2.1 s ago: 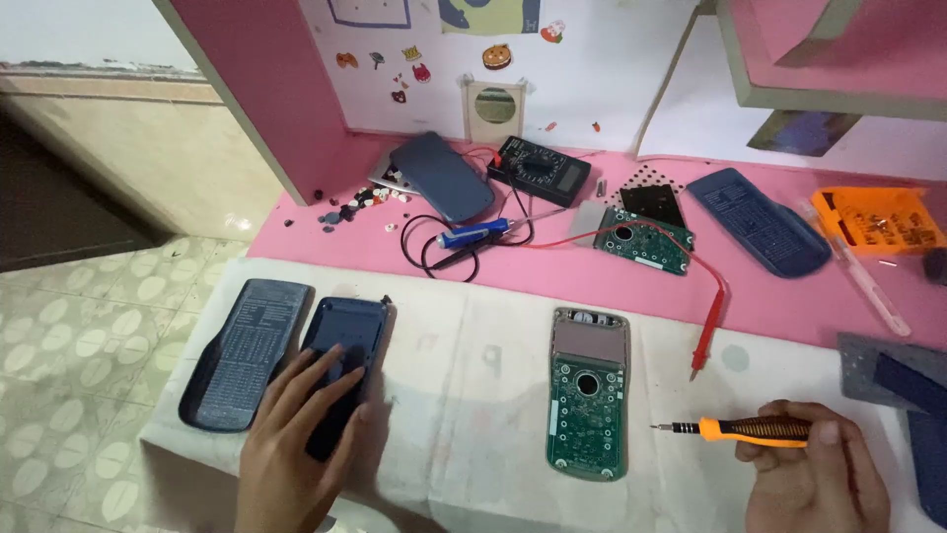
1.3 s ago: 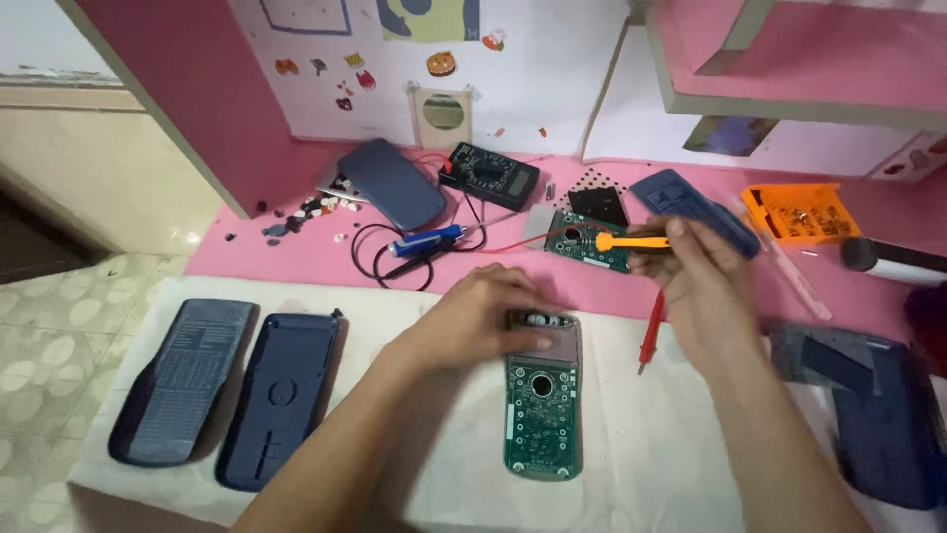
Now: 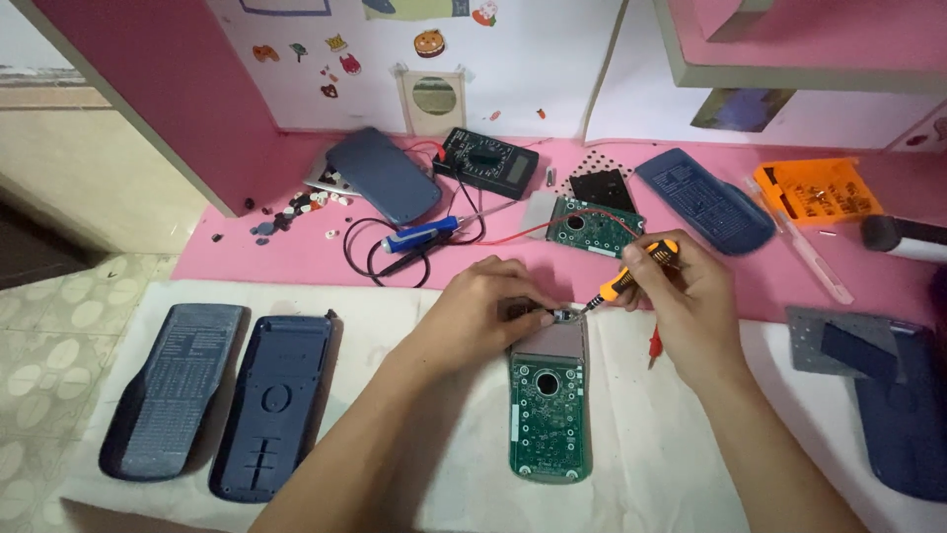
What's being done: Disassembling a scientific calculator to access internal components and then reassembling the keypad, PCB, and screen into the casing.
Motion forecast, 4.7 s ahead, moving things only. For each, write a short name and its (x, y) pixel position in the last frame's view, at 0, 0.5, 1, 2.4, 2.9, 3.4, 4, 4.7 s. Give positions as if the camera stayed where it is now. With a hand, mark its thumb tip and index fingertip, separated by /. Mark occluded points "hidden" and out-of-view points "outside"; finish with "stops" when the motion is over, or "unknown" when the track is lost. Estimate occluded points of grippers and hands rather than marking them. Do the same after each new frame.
orange and black screwdriver: (624, 275) (625, 275) (622, 287) (654, 293) (631, 281) (623, 275) (637, 258) (626, 251)
left hand: (548, 321)/(552, 307) (548, 320)/(552, 306) (559, 325)/(567, 309) (560, 323)/(564, 309) (540, 337)/(543, 313) (537, 341)/(540, 309) (534, 325)/(539, 308) (516, 337)/(519, 305)
right hand: (634, 252)/(629, 258) (631, 252)/(629, 255) (610, 266)/(622, 257) (634, 271)/(658, 295) (607, 274)/(635, 270) (606, 278)/(617, 265) (628, 261)/(626, 236) (627, 265)/(605, 253)

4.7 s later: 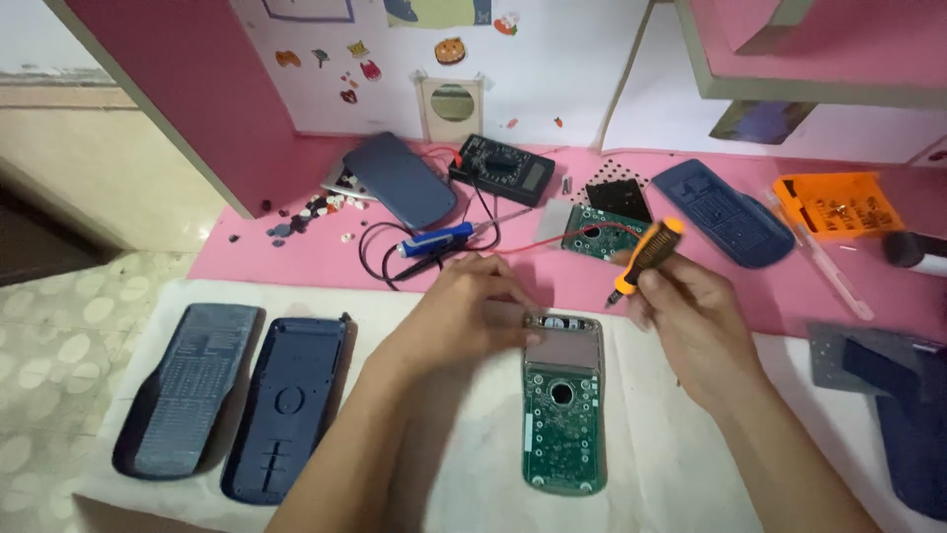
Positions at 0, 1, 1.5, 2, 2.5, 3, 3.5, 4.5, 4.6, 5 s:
orange and black screwdriver: (645, 261) (555, 259) (555, 260) (550, 260) (579, 259) (572, 263) stops
left hand: (531, 344)/(535, 312) (538, 340)/(531, 308) (535, 338)/(533, 309) (535, 338)/(535, 306) (534, 336)/(535, 307) (535, 339)/(533, 311) (533, 336)/(531, 310) (548, 353)/(538, 309) stops
right hand: (645, 274)/(623, 262) (564, 278)/(567, 238) (564, 277)/(571, 235) (560, 281)/(559, 240) (584, 277)/(586, 237) (561, 325)/(552, 315) (549, 324)/(545, 316) (561, 305)/(540, 307) (571, 299)/(538, 306) (580, 299)/(541, 312)

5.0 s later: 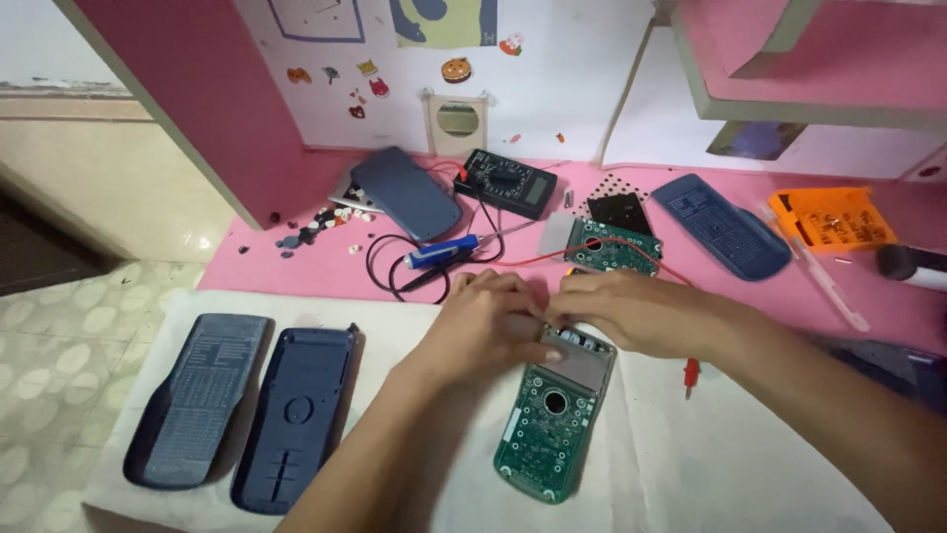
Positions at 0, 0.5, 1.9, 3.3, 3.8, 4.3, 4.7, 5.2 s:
calculator body with green circuit board: (555, 409) (538, 404) (534, 394) stops
small cylindrical battery: (579, 339) (579, 339) (579, 339) (582, 355) (592, 329) (577, 307) (551, 279) (319, 291)
left hand: (557, 362)/(539, 329) (562, 359)/(551, 333) (559, 351)/(560, 336) (557, 350)/(559, 335) (559, 329)/(566, 316) (573, 327)/(577, 293) (553, 293)/(557, 268) (317, 290)/(334, 283)
right hand: (584, 310)/(546, 323) (599, 349)/(568, 334) (616, 408)/(576, 340) (582, 338)/(588, 332) (598, 321)/(589, 314) (585, 305)/(584, 289) (629, 262)/(631, 244) (631, 265)/(627, 253)

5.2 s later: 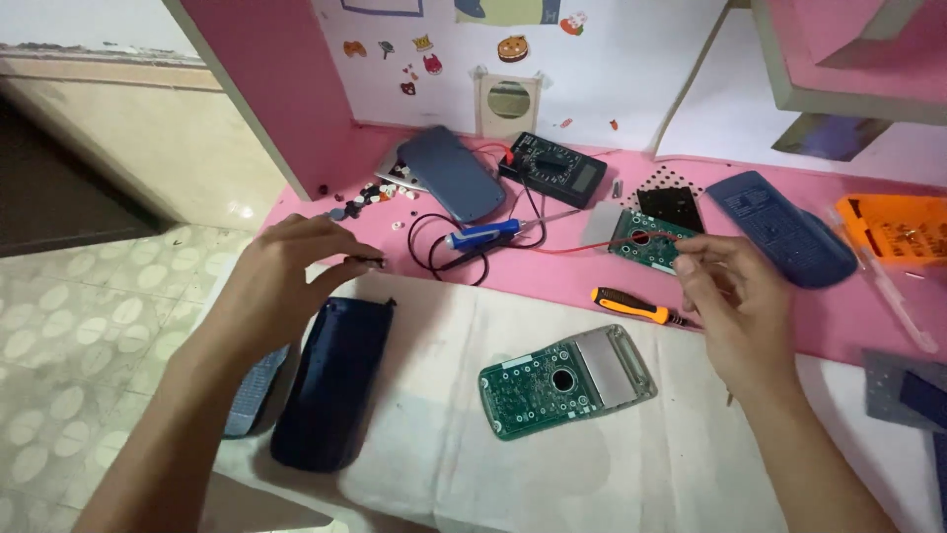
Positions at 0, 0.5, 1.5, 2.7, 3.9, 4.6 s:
small cylindrical battery: (370, 264) (356, 285) hidden (356, 290) stops
left hand: (364, 263)/(380, 257) (350, 285)/(358, 282) (450, 306)/(468, 293) (621, 346)/(619, 321) stops
right hand: (685, 263)/(681, 250) (688, 261)/(680, 253) (670, 313)/(665, 309) (652, 378)/(644, 378) (644, 378)/(643, 384) (653, 379)/(650, 385)

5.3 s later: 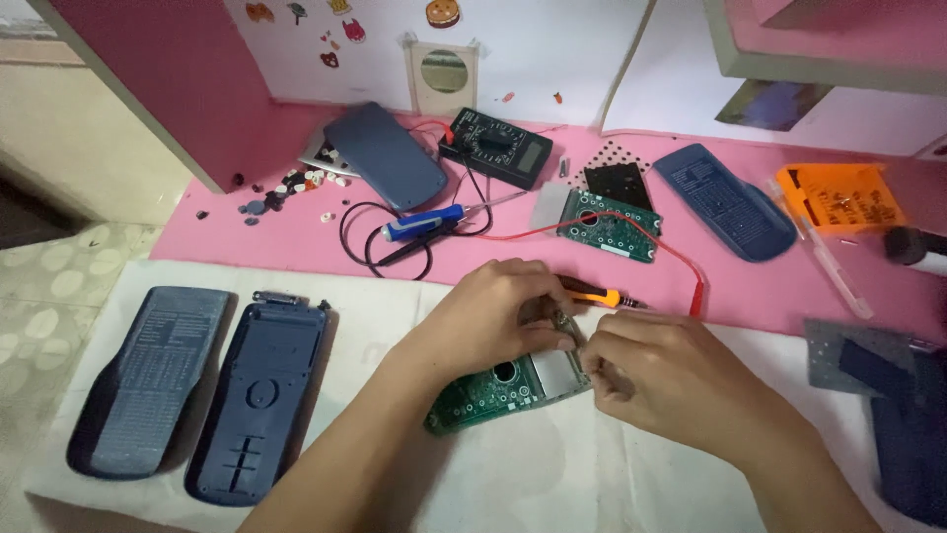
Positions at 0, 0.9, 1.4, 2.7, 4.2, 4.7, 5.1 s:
small metal battery contact: hidden hidden hidden (559, 302) hidden hidden (325, 301)
left hand: (570, 346)/(568, 315) (548, 365)/(540, 304) (550, 367)/(540, 302) (557, 361)/(553, 303) (409, 279)/(410, 276) (313, 290)/(316, 304) (317, 288)/(317, 301)
right hand: (613, 366)/(608, 377) (573, 332)/(570, 322) (572, 333)/(569, 339) (599, 293)/(595, 273) (613, 261)/(592, 268) (615, 262)/(599, 273) (617, 259)/(602, 272)

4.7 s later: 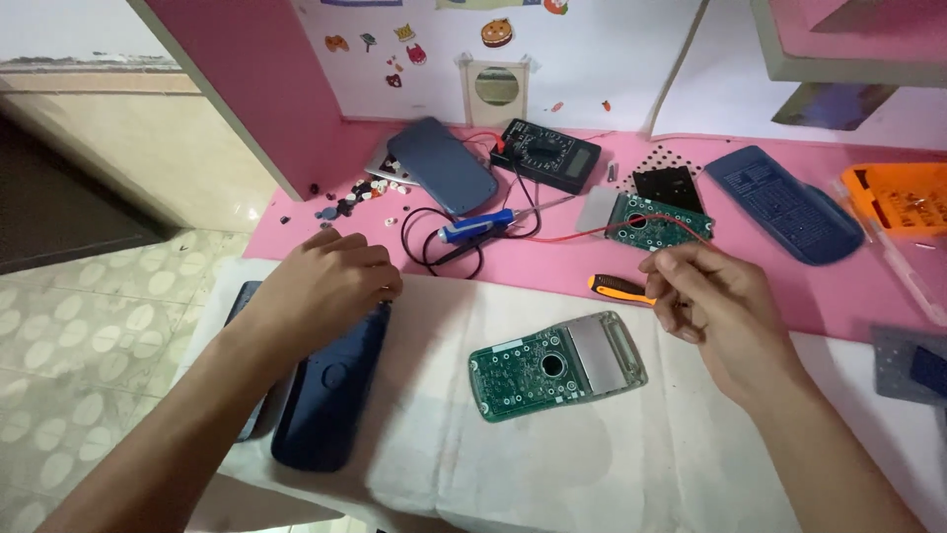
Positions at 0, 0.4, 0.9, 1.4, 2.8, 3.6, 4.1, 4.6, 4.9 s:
small metal spring contact: hidden hidden hidden hidden (627, 328) (630, 296) stops
left hand: (380, 283)/(382, 296) (384, 281)/(384, 293) (545, 335)/(553, 306) (639, 311)/(646, 314) (616, 329)/(626, 317) (623, 297)/(630, 287) (625, 308)/(630, 290) (620, 308)/(624, 290) (617, 305)/(620, 289)
right hand: (662, 260)/(646, 270) (664, 257)/(649, 269) (656, 298)/(645, 292) (643, 374)/(629, 362) (634, 364)/(642, 370) (637, 308)/(644, 291) (638, 304)/(635, 290) (634, 311)/(636, 282) (634, 304)/(629, 281)

